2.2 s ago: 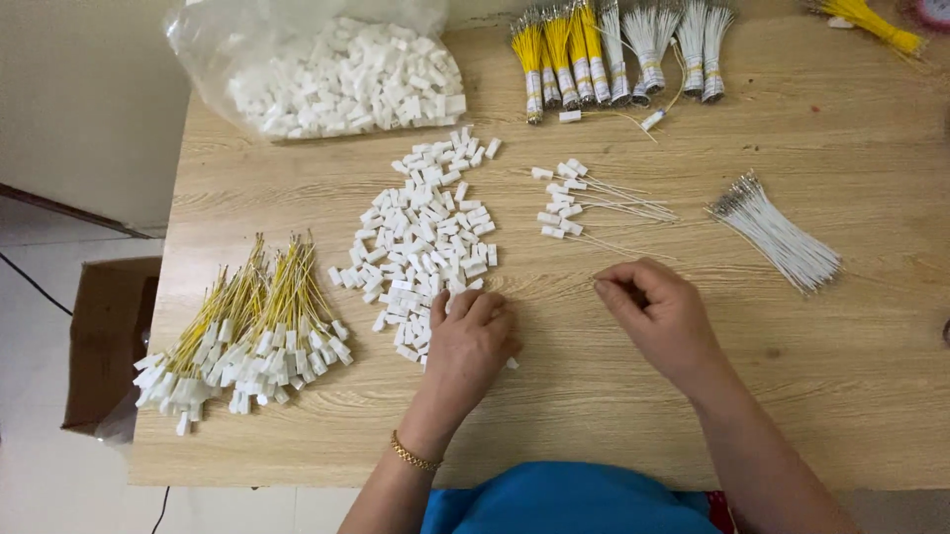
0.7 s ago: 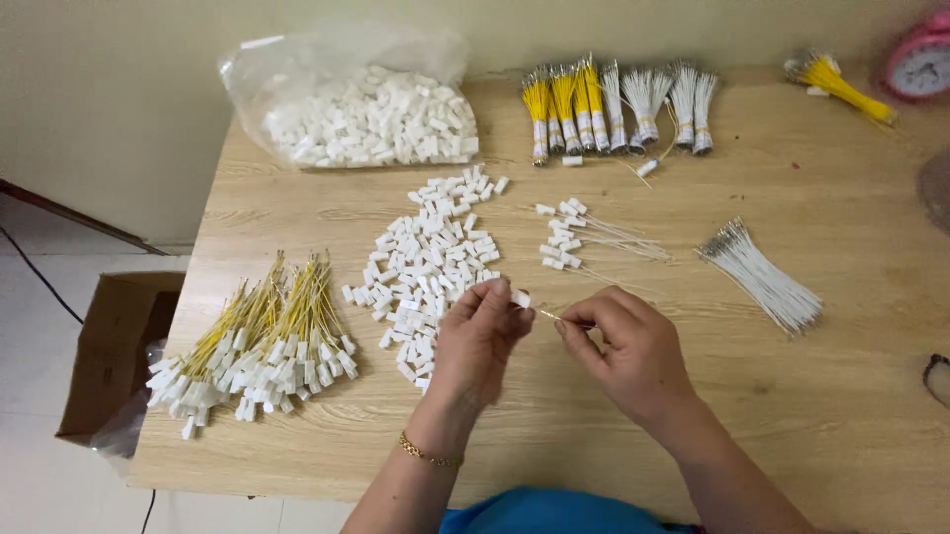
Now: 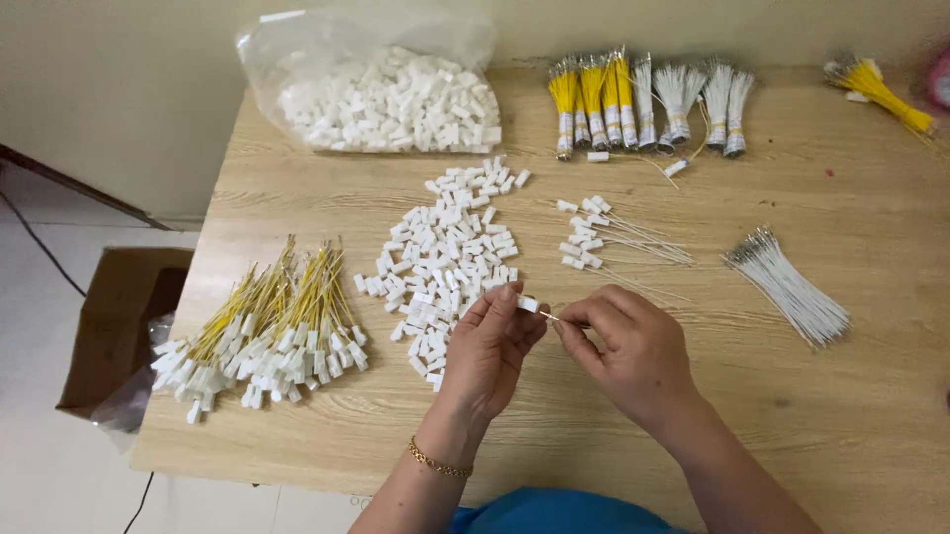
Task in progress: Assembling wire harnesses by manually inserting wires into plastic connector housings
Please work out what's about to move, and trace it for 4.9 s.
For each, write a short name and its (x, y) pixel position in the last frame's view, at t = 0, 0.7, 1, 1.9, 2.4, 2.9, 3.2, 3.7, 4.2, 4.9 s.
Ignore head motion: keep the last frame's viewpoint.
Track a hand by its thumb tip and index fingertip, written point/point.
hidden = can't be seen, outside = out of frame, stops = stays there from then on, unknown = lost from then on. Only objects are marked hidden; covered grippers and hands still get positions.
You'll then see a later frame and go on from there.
white plastic connector housing: (528, 304) (546, 313) (556, 314) (561, 280) (588, 260) stops
single white wire: (572, 323) (595, 330) (598, 330) (623, 297) (633, 283) stops
small bunch of white wires: hidden hidden hidden hidden hidden hidden (805, 244) (846, 234) (635, 297) (599, 330)
white plastic connector housing: hidden hidden hidden hidden hidden (526, 333) (526, 333) (549, 333) (561, 331) (566, 331)
left hand: (510, 293)/(520, 288) (530, 299)/(535, 297) (538, 301)/(543, 302) (512, 293)/(506, 282) (517, 343)/(521, 326) (516, 334)/(511, 328) (518, 338)/(512, 333) (544, 339)/(540, 334) (554, 322)/(571, 311) (564, 320)/(568, 323)
right hand: (561, 322)/(566, 322) (576, 324)/(579, 323) (581, 324)/(587, 328) (581, 292)/(587, 288) (730, 256)/(736, 244) (781, 255)/(788, 258) (800, 253)/(809, 253) (850, 243)/(852, 233) (634, 302)/(627, 301) (584, 331)/(578, 331)

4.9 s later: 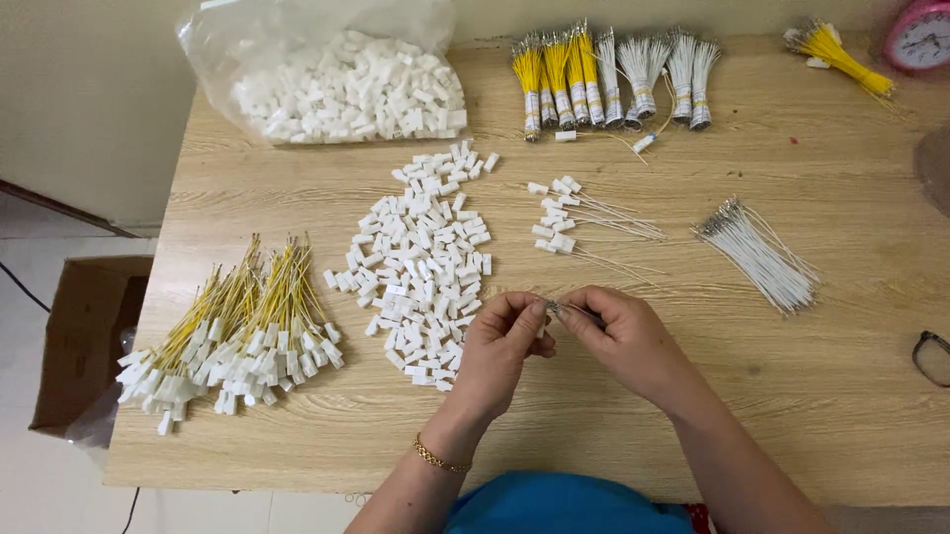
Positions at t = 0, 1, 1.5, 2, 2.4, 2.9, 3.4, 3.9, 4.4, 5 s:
small bunch of white wires: (573, 311) (582, 307) (584, 308) (580, 309) (574, 305) (564, 309) (580, 253) (577, 281) (580, 286) (579, 300)
white plastic connector housing: (542, 314) (530, 299) (534, 302) (539, 306) (541, 306) (540, 311) (544, 253) stops
left hand: (539, 303)/(543, 306) (510, 296)/(517, 286) (516, 298)/(520, 291) (524, 301)/(522, 294) (528, 302)/(526, 296) (529, 304)/(527, 301) (496, 274)/(482, 256) (529, 284)/(535, 263) (539, 293)/(542, 286) (516, 278)/(524, 271)
right hand: (559, 313)/(553, 313) (563, 310)/(560, 311) (565, 306)/(566, 314) (560, 315)/(564, 316) (563, 309)/(562, 308) (555, 313)/(557, 315) (580, 257)/(579, 254) (568, 285)/(565, 287) (563, 290)/(560, 291) (558, 305)/(558, 303)

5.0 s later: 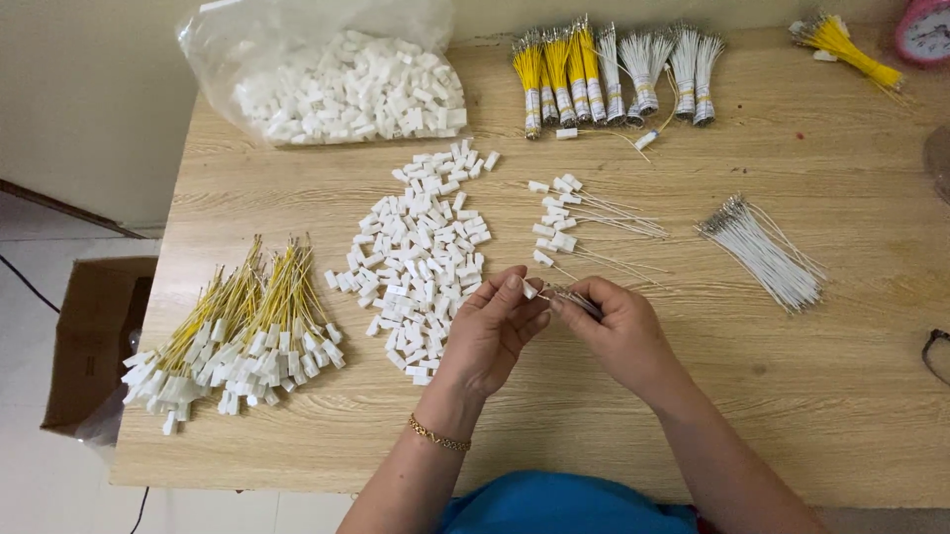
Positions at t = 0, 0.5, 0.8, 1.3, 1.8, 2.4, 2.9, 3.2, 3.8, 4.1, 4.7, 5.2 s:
small bunch of white wires: (579, 301) (579, 304) (579, 304) (571, 301) (578, 272) (587, 279) (581, 294) (586, 290) (594, 298) (590, 300) (587, 299) (574, 300)
white plastic connector housing: (528, 289) (531, 292) (543, 299) (543, 298) (551, 267) stops
left hand: (515, 279)/(524, 272) (514, 281)/(520, 289) (529, 286)/(527, 298) (537, 286)/(533, 297) (506, 272)/(487, 248) (496, 278)/(493, 279) (550, 291)/(552, 281) (548, 285)/(552, 281) (520, 275)/(534, 273) (517, 275)/(530, 275) (525, 279)/(534, 283) (531, 276)/(537, 287)
right hand: (557, 306)/(558, 304) (552, 308)/(558, 308) (553, 312)/(559, 309) (557, 306)/(559, 306) (578, 279)/(574, 275) (580, 285)/(579, 279) (561, 296)/(559, 292) (569, 292)/(569, 300) (568, 302)/(570, 303) stops

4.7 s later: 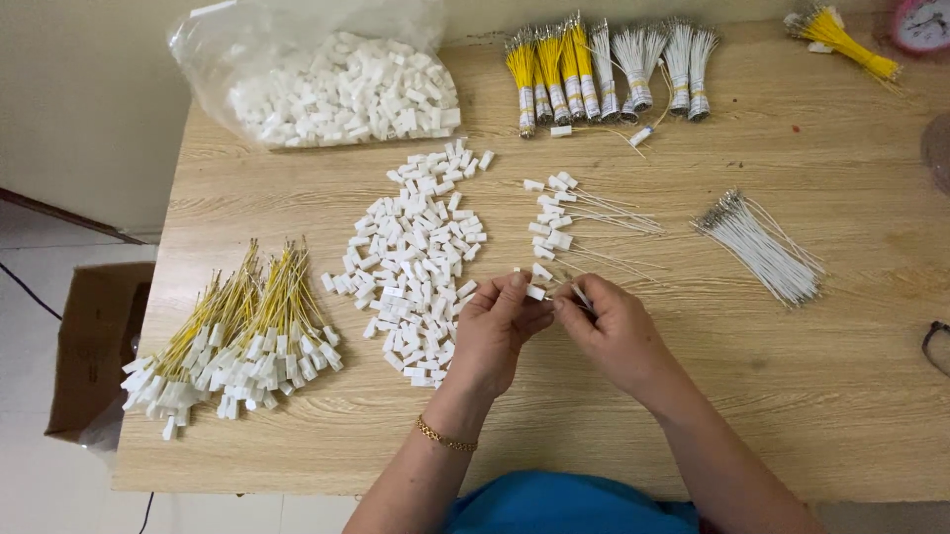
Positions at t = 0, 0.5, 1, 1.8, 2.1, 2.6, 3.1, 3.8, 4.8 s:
small bunch of white wires: (580, 297) (568, 298) (572, 262) (590, 284) (582, 294) (579, 302) (572, 288) (574, 289) (587, 263)
white plastic connector housing: (536, 292) (538, 293) (541, 270) stops
white plastic connector housing: hidden hidden hidden (498, 270) (527, 288) (526, 296) (538, 294) (543, 283) (565, 271)
left hand: (519, 278)/(528, 282) (525, 275)/(531, 286) (505, 261)/(487, 236) (505, 273)/(505, 264) (518, 287)/(525, 275) (516, 289)/(526, 286) (529, 285)/(537, 281) (531, 276)/(537, 274) (519, 286)/(518, 269)
right hand: (558, 303)/(559, 302) (558, 303)/(559, 302) (575, 269)/(570, 269) (566, 283)/(565, 278) (551, 300)/(556, 294) (558, 311)/(563, 304) (565, 302)/(561, 296) (561, 290)/(560, 291) (582, 271)/(579, 271)

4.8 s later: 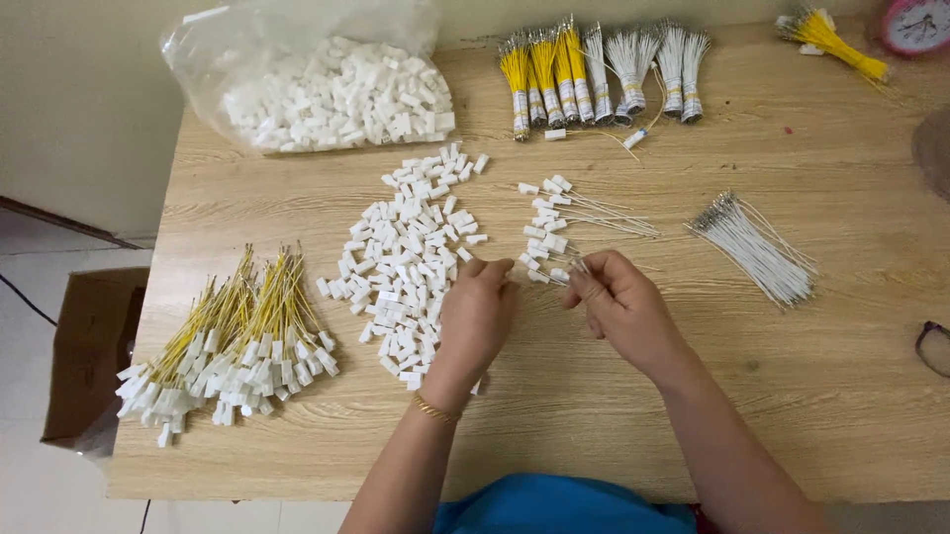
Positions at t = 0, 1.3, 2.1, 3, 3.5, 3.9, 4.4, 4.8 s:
small bunch of white wires: (582, 267) (582, 293) (568, 287) (561, 290) (579, 259) (573, 281) (578, 283) (584, 291)
white plastic connector housing: hidden (534, 290) (534, 292) (543, 297) (562, 275) hidden hidden hidden
left hand: (515, 290)/(513, 273) (523, 292)/(526, 277) (524, 289)/(522, 275) (538, 293)/(536, 282) (484, 246)/(481, 245) (531, 274)/(534, 257) (540, 282)/(543, 277) (515, 267)/(523, 257)
right hand: (577, 275)/(574, 274) (561, 300)/(559, 296) (557, 296)/(553, 300) (559, 299)/(561, 303) (581, 269)/(576, 263) (559, 286)/(560, 285) stops

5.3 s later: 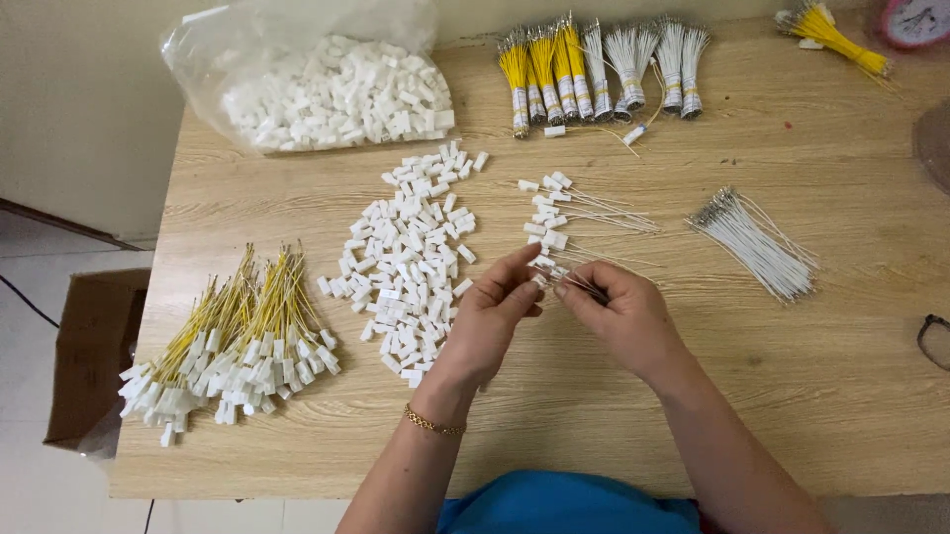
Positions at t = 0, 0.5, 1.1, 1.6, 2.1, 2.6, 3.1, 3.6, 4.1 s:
small bunch of white wires: (582, 286) (584, 291) (577, 288) (576, 261) (584, 255) (564, 279) (577, 285) (574, 295) (575, 295)
white plastic connector housing: (537, 282) (536, 289) (545, 286) (563, 274) (563, 274) hidden hidden hidden hidden
left hand: (534, 285)/(537, 251) (534, 287)/(536, 274) (536, 283)/(538, 275) (491, 253)/(491, 238) (497, 303)/(495, 297) (543, 278)/(546, 268) (516, 270)/(526, 259) (512, 263)/(520, 272) (523, 266)/(522, 279)
right hand: (562, 292)/(561, 291) (569, 302)/(565, 303) (565, 294)/(561, 294) (579, 271)/(575, 271) (580, 264)/(577, 265) (555, 287)/(551, 276) (556, 290)/(556, 285) (547, 295)/(548, 298) (547, 296)/(551, 298)

